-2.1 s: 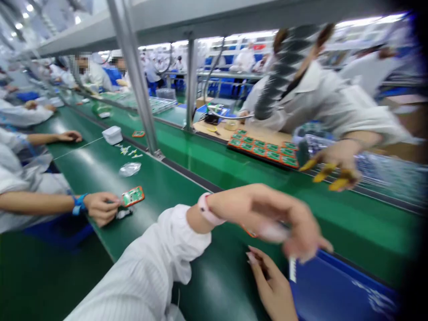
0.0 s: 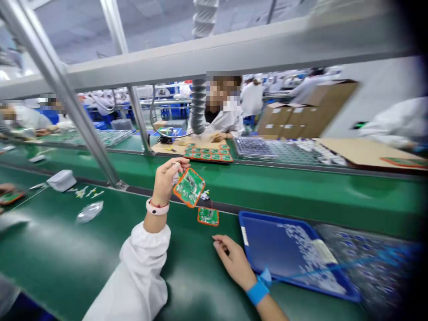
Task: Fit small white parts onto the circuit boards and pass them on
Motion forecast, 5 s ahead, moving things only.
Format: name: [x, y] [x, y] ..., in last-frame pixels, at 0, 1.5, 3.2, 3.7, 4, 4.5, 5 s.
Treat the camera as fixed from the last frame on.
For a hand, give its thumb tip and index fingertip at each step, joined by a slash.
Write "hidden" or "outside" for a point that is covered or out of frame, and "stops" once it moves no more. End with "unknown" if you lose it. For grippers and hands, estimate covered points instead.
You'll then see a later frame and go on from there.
green circuit board in orange case: [189, 187] [184, 167] hidden hidden [240, 140] hidden hidden
left hand: [179, 166]/[181, 175] [184, 158]/[185, 162] unknown
right hand: [216, 243]/[212, 241] [217, 247]/[212, 241] [209, 246]/[209, 240] [209, 247]/[209, 242] [209, 247]/[209, 241] [212, 246]/[209, 240] [237, 237]/[232, 230]

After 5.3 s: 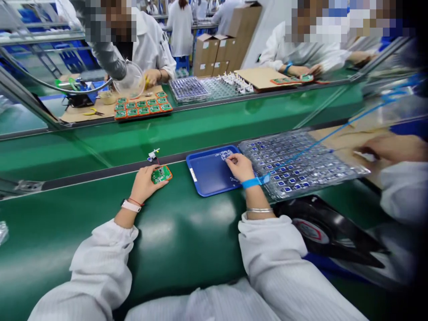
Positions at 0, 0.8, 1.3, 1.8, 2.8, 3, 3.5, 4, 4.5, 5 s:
green circuit board in orange case: [161, 175] [165, 195] [165, 201] [163, 202] [157, 211] [154, 216] [168, 199] [163, 200] [156, 203] [155, 207]
left hand: [168, 182]/[160, 167] [173, 205]/[168, 186] [171, 191]/[173, 189] [170, 195]/[171, 197] [168, 194]/[170, 196] [168, 196]/[169, 197] [177, 209]/[171, 191] [176, 210]/[172, 193] [175, 203]/[172, 193] [171, 195]/[172, 197]
right hand: [227, 159]/[227, 159] [227, 160]/[226, 163] [173, 188]/[172, 192] [173, 193]/[174, 198] [174, 193]/[177, 197] [174, 195]/[175, 198] [232, 161]/[232, 164] [229, 158]/[228, 162] [202, 170]/[203, 174] [174, 194]/[175, 197]

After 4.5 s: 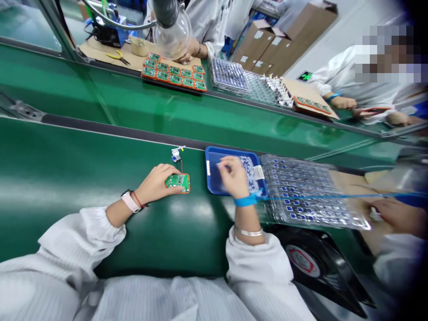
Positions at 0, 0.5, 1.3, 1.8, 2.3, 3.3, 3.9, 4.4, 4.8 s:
green circuit board in orange case: [178, 183] [176, 188] [188, 187] [150, 101] [54, 70] stops
left hand: [183, 187]/[181, 176] [181, 178]/[180, 180] [181, 174]/[177, 156] [147, 115]/[134, 102] [147, 116]/[141, 107] [153, 123]/[152, 123] stops
right hand: [220, 165]/[219, 169] [184, 178]/[183, 182] [206, 168]/[205, 171] [259, 163]/[256, 164] [250, 166]/[246, 159] [247, 164]/[243, 158] [243, 164]/[241, 160] stops

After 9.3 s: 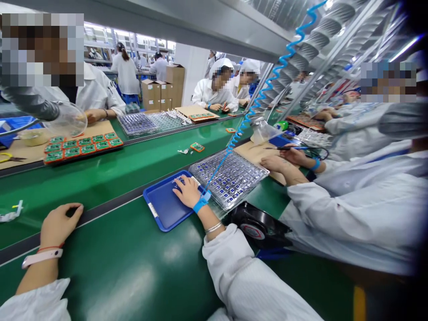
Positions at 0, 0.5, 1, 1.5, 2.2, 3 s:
left hand: [82, 206]/[80, 207] [83, 206]/[81, 206] [84, 207]/[83, 207] [84, 206]/[84, 207] [84, 206]/[85, 207] [105, 217]/[103, 209]

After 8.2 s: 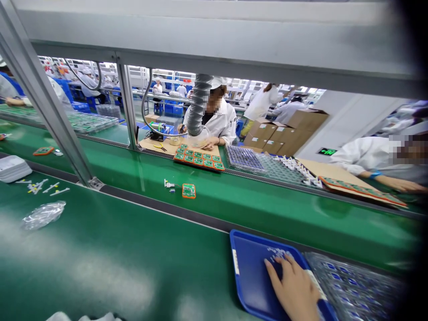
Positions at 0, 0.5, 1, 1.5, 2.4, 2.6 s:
right hand: [269, 261]/[274, 260] [269, 261]/[273, 260] [269, 261]/[275, 259] [284, 274]/[272, 260] [276, 269]/[273, 261] [280, 272]/[274, 261]

